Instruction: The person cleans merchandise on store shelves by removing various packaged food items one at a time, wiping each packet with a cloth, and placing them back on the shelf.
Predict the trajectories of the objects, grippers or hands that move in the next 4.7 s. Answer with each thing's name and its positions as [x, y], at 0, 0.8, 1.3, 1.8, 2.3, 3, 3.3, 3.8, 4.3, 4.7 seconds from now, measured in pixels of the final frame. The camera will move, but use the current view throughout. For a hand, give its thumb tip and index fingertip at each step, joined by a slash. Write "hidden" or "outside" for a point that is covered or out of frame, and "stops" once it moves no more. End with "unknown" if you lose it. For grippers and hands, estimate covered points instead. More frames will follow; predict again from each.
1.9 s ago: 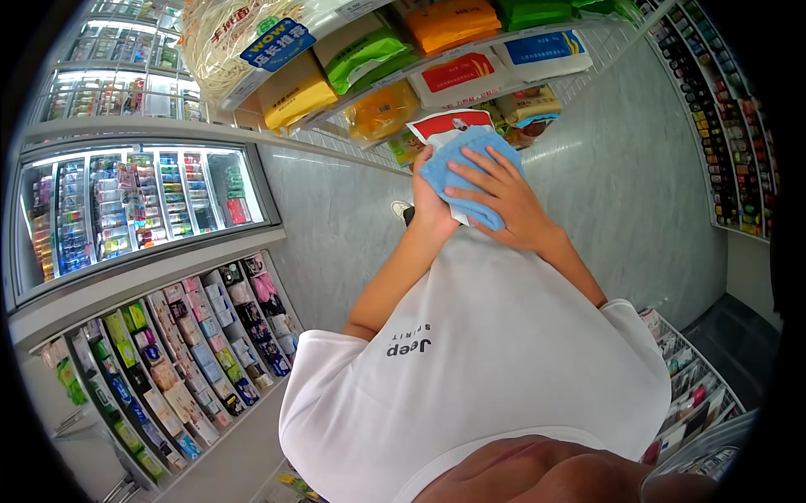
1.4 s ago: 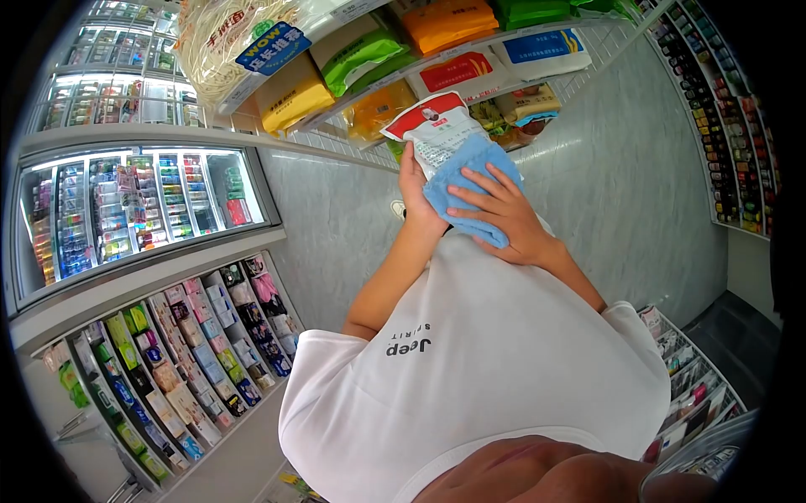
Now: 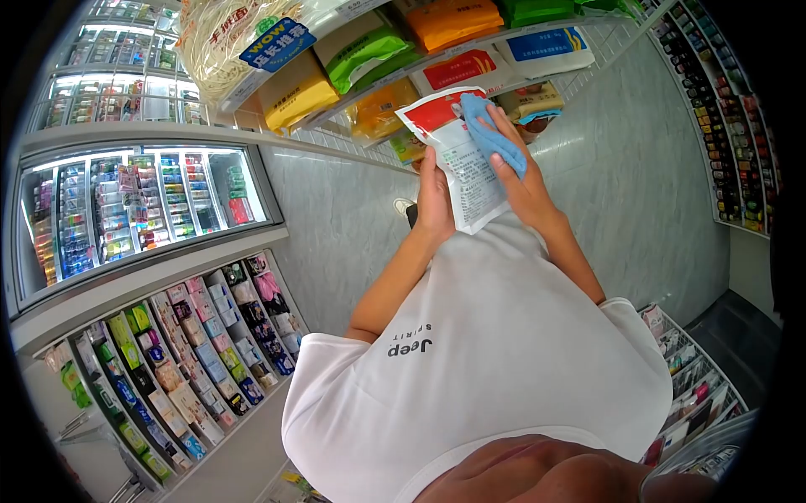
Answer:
blue cleaning cloth: [491, 133] [515, 137] [529, 149] [533, 144] [479, 163] [503, 134] [484, 143] [492, 134] [484, 166] [489, 172]
red and white packet of dried chilies: [461, 160] [490, 155] [480, 158] [445, 144] [467, 136] [472, 161] [478, 165] [478, 166] [477, 147] [468, 133]
left hand: [429, 147]/[465, 132] [478, 175]/[460, 129] [469, 175]/[453, 144] [430, 156]/[420, 137] [461, 166]/[446, 140] [483, 173]/[474, 147] [477, 184]/[471, 151] [450, 155]/[480, 148] [433, 144]/[467, 137] [431, 136]/[462, 124]
right hand: [494, 154]/[483, 120] [521, 141]/[500, 135] [522, 150]/[491, 144] [567, 136]/[544, 123] [468, 207]/[452, 169] [484, 163]/[477, 128] [472, 182]/[456, 148] [477, 165]/[465, 133] [478, 213]/[456, 187] [483, 219]/[463, 188]

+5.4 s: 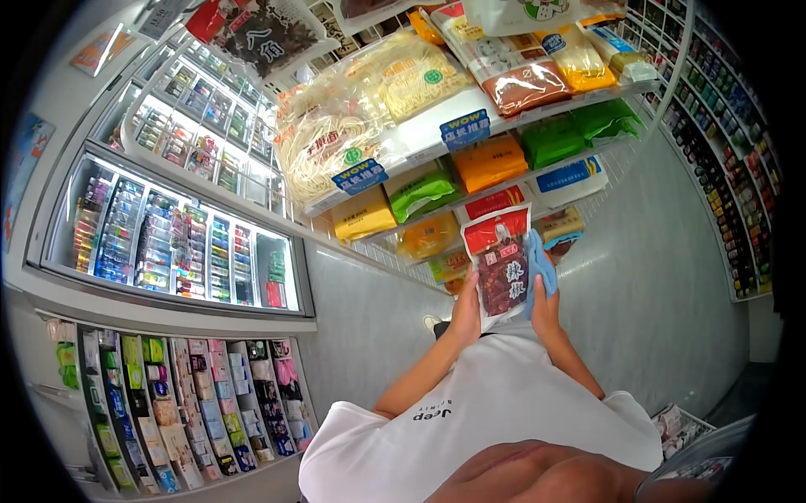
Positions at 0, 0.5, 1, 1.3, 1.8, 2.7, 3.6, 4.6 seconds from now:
blue cleaning cloth: [539, 267] [551, 278] [552, 279] [551, 277] [550, 280] [547, 285] [543, 287] [542, 289]
red and white packet of dried chilies: [501, 268] [509, 261] [467, 175] [392, 45] outside outside outside outside
left hand: [474, 273]/[485, 257] [511, 286]/[495, 253] [474, 219]/[410, 157] [405, 78]/[276, 30] outside outside outside outside
right hand: [539, 275]/[538, 255] [554, 265]/[546, 255] [577, 263]/[561, 253] [575, 264]/[559, 253] [575, 267]/[559, 257] [570, 269]/[556, 263] [565, 269]/[551, 265] [562, 272]/[547, 267]

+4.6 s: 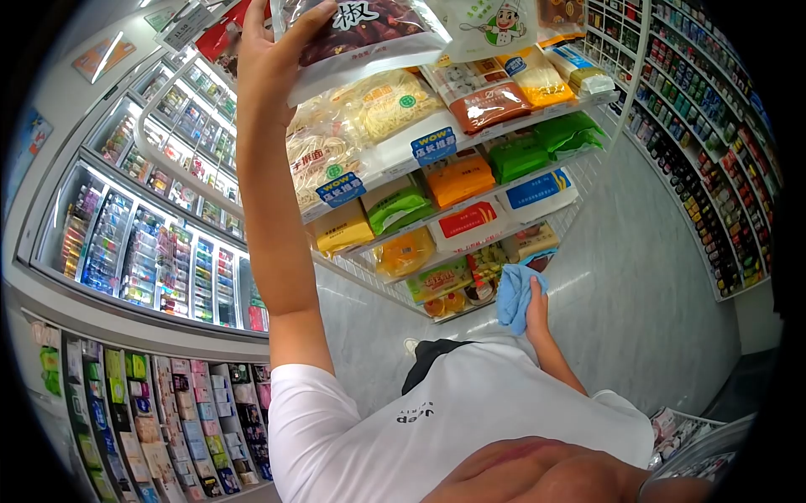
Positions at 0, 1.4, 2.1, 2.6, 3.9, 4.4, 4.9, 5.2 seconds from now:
blue cleaning cloth: [516, 297] [516, 299] [522, 302] [530, 302] [592, 322] [599, 290] [594, 240] [621, 199]
red and white packet of dried chilies: [359, 23] [350, 8] stops
white and green corn starch pouch: [489, 16] [489, 16] [489, 16] [492, 6] outside outside [536, 49] [566, 135]
left hand: [329, 6]/outside [361, 15]/[366, 9] [463, 10]/outside [489, 12]/outside outside [512, 2]/outside [534, 71]/[501, 58] [565, 158]/[544, 138]
right hand: [534, 278]/[520, 276] [534, 281]/[520, 278] [541, 283]/[527, 282] [549, 286]/[536, 283] [611, 304]/[598, 302] [616, 268]/[601, 269] [608, 217]/[592, 219] [634, 185]/[609, 179]

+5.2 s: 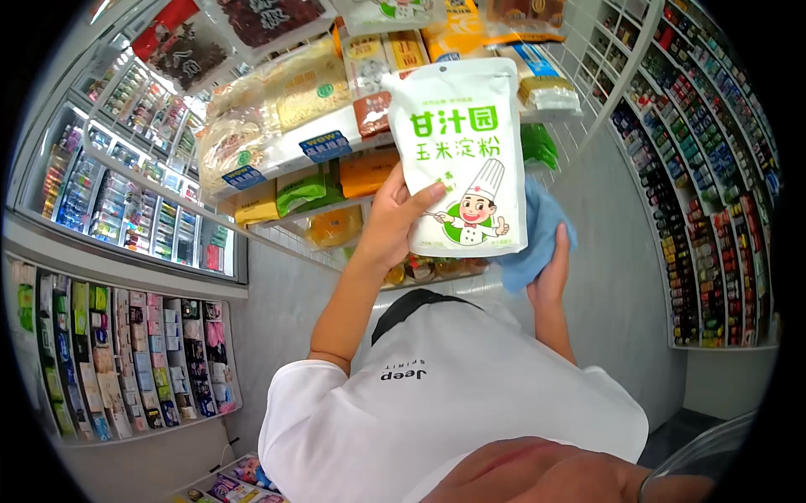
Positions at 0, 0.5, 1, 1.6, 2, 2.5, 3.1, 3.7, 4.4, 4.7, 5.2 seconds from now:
blue cleaning cloth: [542, 236] [535, 258] [548, 238] [560, 237] [567, 258] [502, 246] [508, 237] [505, 216] [475, 277] [507, 243] [514, 222]
white and green corn starch pouch: [458, 160] [473, 221] [460, 227] [469, 239] [478, 248] [477, 240] [479, 243] [490, 253] [487, 231] [487, 234] [502, 250]
left hand: [443, 188]/[438, 157] [424, 220]/[459, 206] [424, 233]/[463, 220] [436, 243]/[468, 232] [446, 245]/[479, 236] [452, 240]/[479, 228] [449, 247]/[482, 235] [462, 248]/[496, 240] [466, 230]/[500, 227] [448, 235]/[484, 221] [473, 245]/[509, 243]
right hand: [561, 226]/[537, 210] [525, 242]/[513, 231] [566, 260]/[555, 217] [589, 224]/[574, 220] [594, 251]/[581, 244] [484, 280]/[492, 238] [496, 271]/[502, 230] [495, 253]/[492, 214] [475, 327]/[456, 306] [485, 288]/[485, 251] [497, 265]/[491, 227]

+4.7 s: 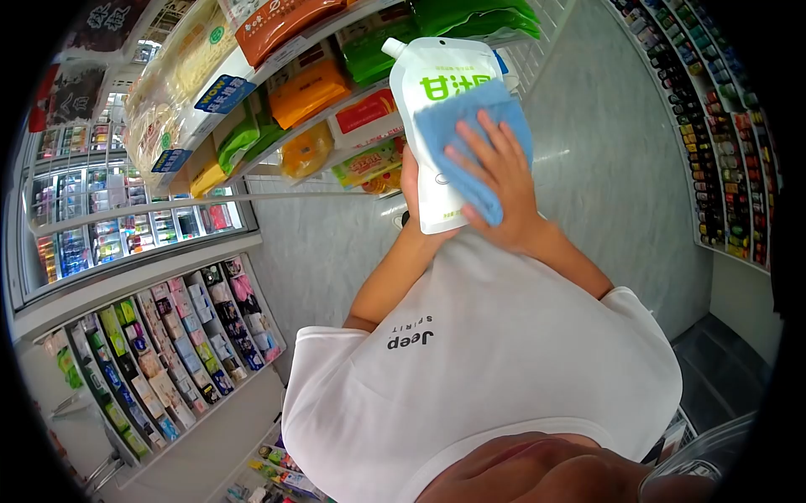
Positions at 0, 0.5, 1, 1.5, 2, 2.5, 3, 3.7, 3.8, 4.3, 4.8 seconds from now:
blue cleaning cloth: [476, 142] [474, 115] [486, 125] [525, 164] [530, 152] [555, 128] [457, 161] [488, 110] [465, 125] [446, 177] [470, 165]
white and green corn starch pouch: [453, 132] [478, 149] [468, 147] [481, 111] [451, 154] [456, 161] [453, 159] [467, 166] [468, 169] [473, 155] [431, 142]
left hand: [400, 144]/[446, 116] [436, 149]/[485, 139] [436, 160]/[475, 143] [486, 161]/[459, 104] [429, 158]/[460, 153] [410, 153]/[479, 141] [405, 159]/[445, 132] [430, 164]/[473, 150] [431, 164]/[478, 153] [426, 156]/[475, 143] [389, 150]/[433, 121]
right hand: [457, 206]/[444, 160] [461, 178]/[439, 127] [471, 183]/[459, 123] [490, 172]/[483, 128] [508, 149]/[480, 144] [596, 141]/[566, 113] [442, 214]/[433, 160] [477, 152]/[468, 99] [455, 172]/[441, 118] [451, 236]/[420, 208] [461, 224]/[442, 181]

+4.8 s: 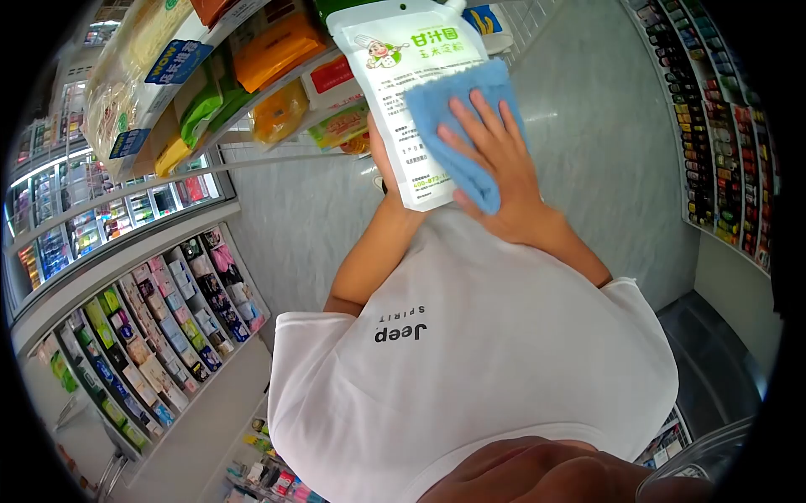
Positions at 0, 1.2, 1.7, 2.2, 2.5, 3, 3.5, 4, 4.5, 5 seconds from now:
blue cleaning cloth: [466, 128] [478, 120] [536, 143] [557, 100] [540, 70] [554, 82] [548, 81] [543, 84] [539, 88] [535, 95]
white and green corn starch pouch: [418, 101] [464, 113] [491, 68] [455, 87] [328, 26] hidden hidden hidden hidden hidden
left hand: [369, 110]/[421, 77] [417, 131]/[467, 106] [488, 136]/[450, 49] [449, 130]/[379, 66] [355, 79]/[241, 55] unknown
right hand: [453, 195]/[433, 147] [460, 182]/[450, 114] [480, 169]/[490, 70] [527, 107]/[475, 82] [582, 87]/[527, 44] [609, 91]/[571, 59] [598, 81]/[560, 56] unknown

